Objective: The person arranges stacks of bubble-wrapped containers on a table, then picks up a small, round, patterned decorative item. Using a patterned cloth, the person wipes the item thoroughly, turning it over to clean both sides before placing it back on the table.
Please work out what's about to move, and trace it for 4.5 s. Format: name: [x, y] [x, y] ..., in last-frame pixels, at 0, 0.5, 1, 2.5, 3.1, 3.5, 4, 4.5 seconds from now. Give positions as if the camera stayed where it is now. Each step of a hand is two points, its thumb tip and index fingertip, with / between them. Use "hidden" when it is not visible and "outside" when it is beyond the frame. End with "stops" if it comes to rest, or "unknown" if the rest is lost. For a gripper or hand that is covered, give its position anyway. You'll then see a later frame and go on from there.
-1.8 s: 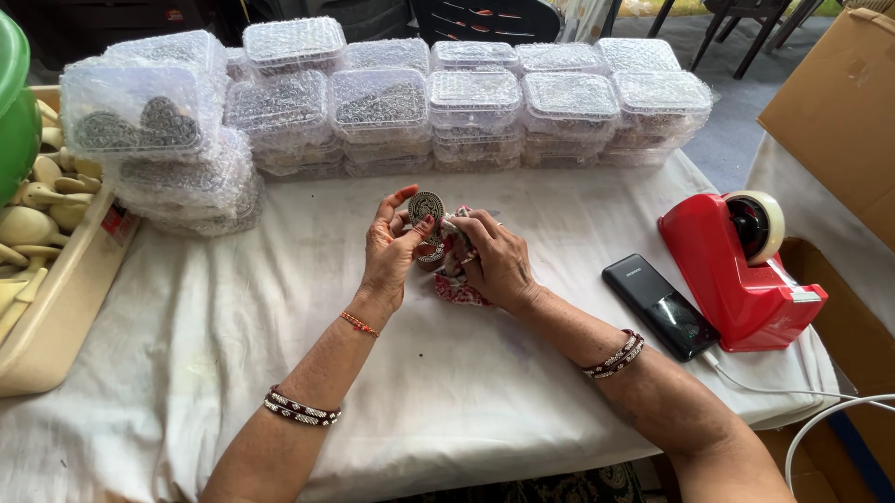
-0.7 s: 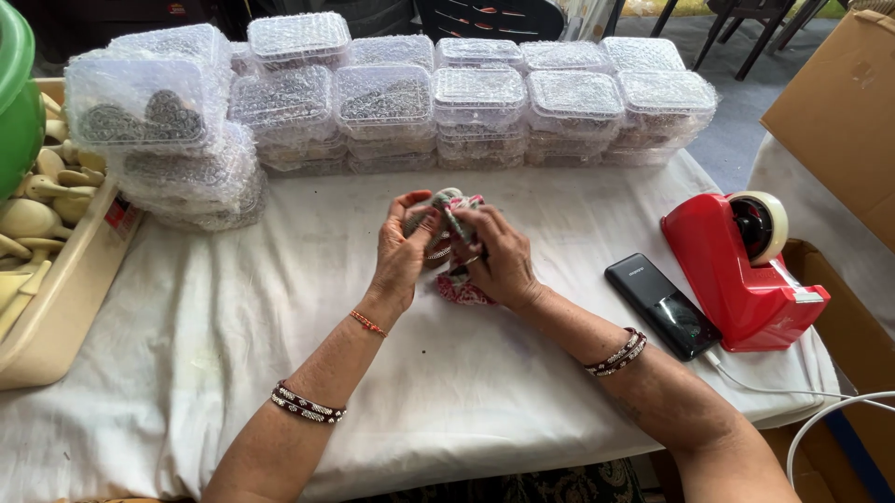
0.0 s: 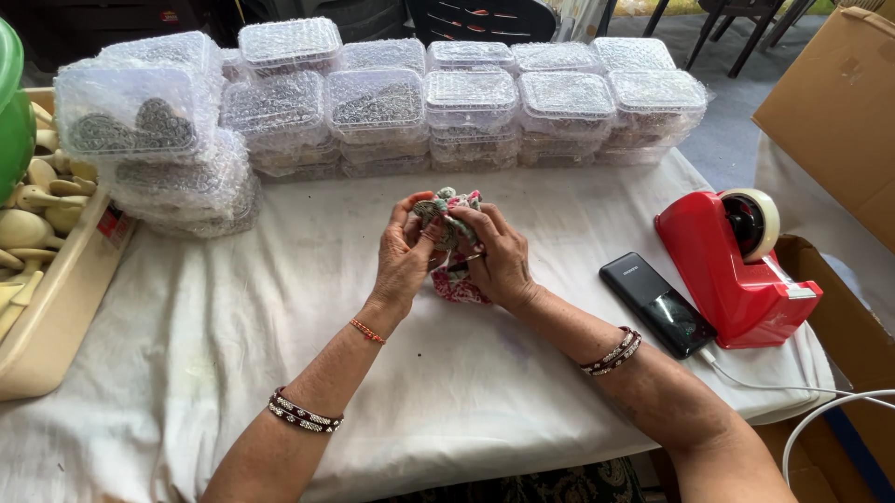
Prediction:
carved wooden printing block: [424, 219] [399, 216] [446, 233] [405, 219] [434, 226] [448, 247] [435, 215] [424, 216]
red and green patterned cloth: [454, 249] [447, 249] [465, 246] [448, 268] [471, 246] [469, 249] [447, 273] [458, 259]
left hand: [441, 223]/[437, 198] [403, 204]/[389, 199] [453, 233]/[453, 213] [405, 207]/[408, 196] [440, 224]/[443, 208] [440, 226]/[462, 224] [417, 212]/[438, 208] [431, 217]/[424, 201]
right hand: [467, 231]/[457, 205] [442, 264]/[435, 227] [476, 218]/[472, 197] [441, 264]/[435, 236] [479, 222]/[478, 199] [470, 230]/[473, 209] [447, 263]/[443, 240] [472, 255]/[457, 211]

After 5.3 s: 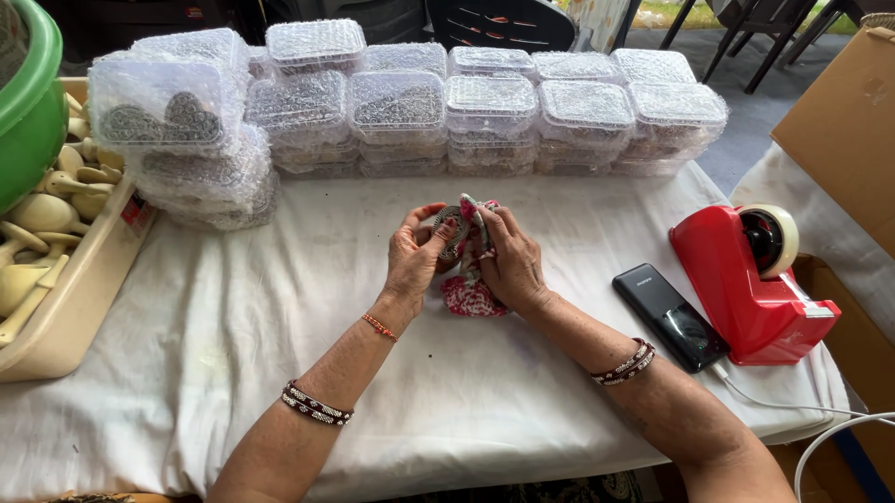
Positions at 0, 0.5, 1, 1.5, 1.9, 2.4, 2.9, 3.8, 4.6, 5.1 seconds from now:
carved wooden printing block: [447, 228] [441, 213] [434, 219] [475, 241] [450, 238] [477, 240] [466, 237] hidden hidden hidden
red and green patterned cloth: [471, 261] [469, 272] [473, 257] [491, 256] [471, 259] [498, 249] [481, 262] [486, 271] [484, 267] [472, 268]
left hand: [453, 224]/[450, 210] [439, 215]/[437, 202] [439, 216]/[437, 203] [478, 245]/[474, 226] [466, 231]/[462, 221] [477, 242]/[474, 227] [466, 232]/[476, 221] [463, 258]/[439, 229] [466, 276]/[448, 241] [463, 267]/[446, 234]
right hand: [489, 250]/[477, 203] [477, 260]/[465, 221] [486, 249]/[480, 213] [503, 207]/[494, 210] [473, 251]/[473, 222] [514, 200]/[498, 204] [483, 238]/[483, 217] [486, 237]/[492, 220] [481, 244]/[480, 225] [480, 264]/[461, 238]

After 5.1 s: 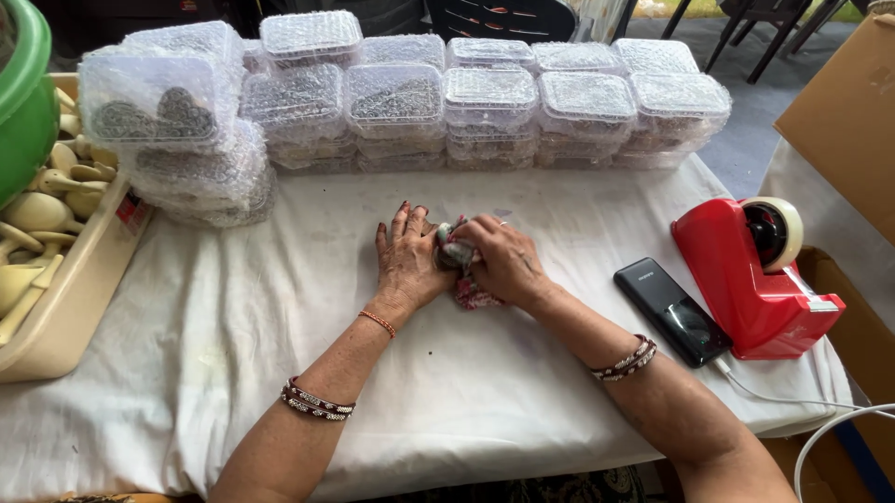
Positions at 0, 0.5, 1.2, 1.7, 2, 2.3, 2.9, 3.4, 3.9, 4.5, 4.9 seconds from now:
carved wooden printing block: hidden [419, 228] [419, 228] [419, 228] [419, 228] [419, 228] [419, 228] [419, 228] [478, 229] [471, 244] [474, 230]
carved wooden printing block: [449, 253] [461, 246] [460, 272] [449, 266] [458, 253] [451, 222] [415, 212] [410, 210] [423, 216] [442, 241] [451, 242]
red and green patterned cloth: [468, 265] [486, 259] [487, 251] [471, 239] [482, 251] [497, 251] [493, 257] [492, 256] [543, 221] stops
left hand: [460, 265]/[442, 232] [456, 268]/[451, 232] [457, 235]/[478, 230] [439, 226]/[465, 225] [453, 226]/[478, 231] [450, 218]/[458, 210] [442, 241]/[419, 190] [443, 233]/[413, 188] [441, 223]/[427, 199] [464, 260]/[453, 213] [458, 268]/[452, 215]
right hand: [477, 262]/[457, 236] [486, 236]/[482, 215] [466, 245]/[464, 224] [470, 238]/[473, 216] [478, 236]/[473, 211] [500, 209]/[501, 196] [497, 229]/[498, 204] [483, 220]/[499, 181] [465, 239]/[478, 200] [470, 234]/[473, 217] [480, 231]/[471, 211]

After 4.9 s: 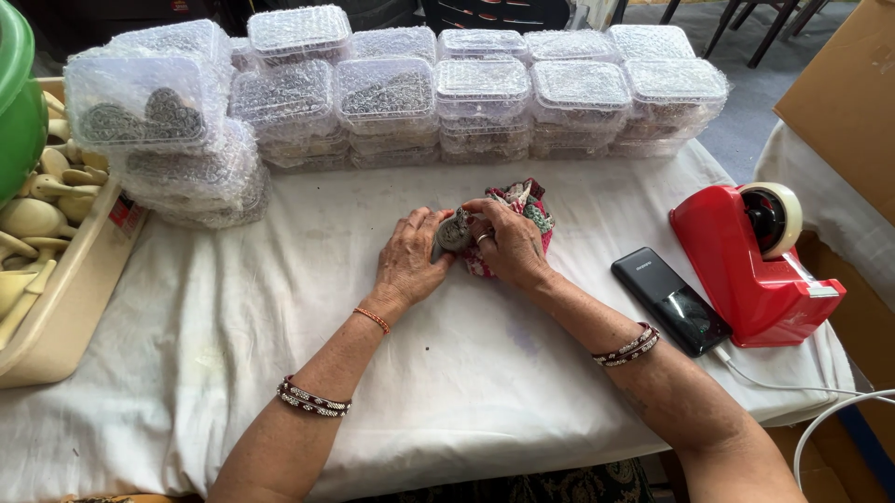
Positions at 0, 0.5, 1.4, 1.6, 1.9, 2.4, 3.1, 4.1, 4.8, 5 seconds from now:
carved wooden printing block: [447, 238] [445, 244] [426, 232] [433, 236] [430, 235] [429, 234] [445, 237] [446, 240] [442, 244] [440, 246]
left hand: [455, 264]/[447, 209] [462, 268]/[447, 211] [432, 258]/[433, 208] [458, 263]/[437, 201] [446, 262]/[435, 210] [449, 259]/[429, 203] [432, 255]/[446, 214] [455, 257]/[441, 213] [454, 260]/[441, 229] [453, 263]/[442, 231]
right hand: [476, 226]/[467, 206] [468, 244]/[454, 216] [458, 247]/[462, 203] [462, 251]/[459, 211] [468, 250]/[460, 212] [459, 252]/[461, 216] [479, 235]/[474, 201] [479, 230]/[472, 206] [469, 242]/[464, 214] [472, 243]/[465, 214]

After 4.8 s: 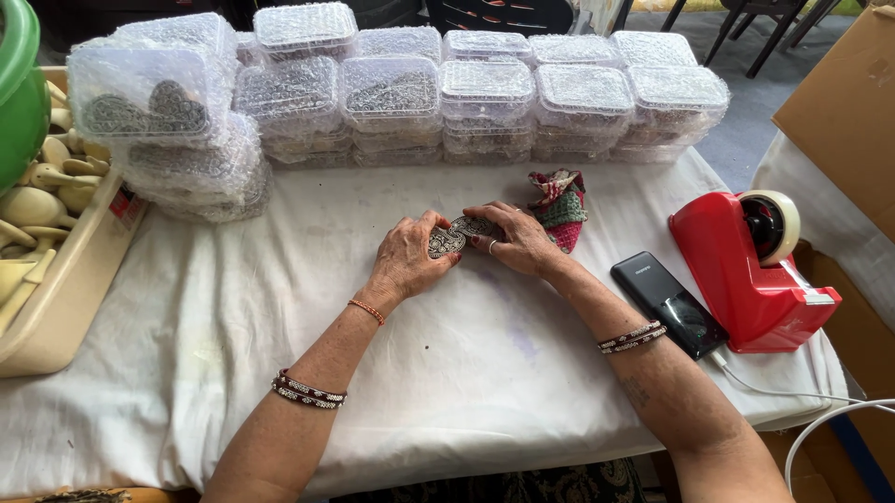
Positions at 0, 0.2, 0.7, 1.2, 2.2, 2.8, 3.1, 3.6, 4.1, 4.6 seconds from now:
left hand: [456, 258]/[444, 227] [456, 261]/[445, 228] [456, 262]/[442, 222] [459, 261]/[444, 225] [438, 214]/[411, 179] [332, 184]/[379, 180] [356, 183]/[389, 203] [379, 193]/[403, 226] stops
right hand: [472, 241]/[467, 212] [474, 241]/[468, 212] [475, 244]/[463, 212] [477, 244]/[461, 213] [495, 209]/[497, 174] [536, 195]/[511, 183] [544, 197]/[516, 225] [535, 185]/[516, 225] [541, 190]/[515, 211] [578, 357]/[562, 364]

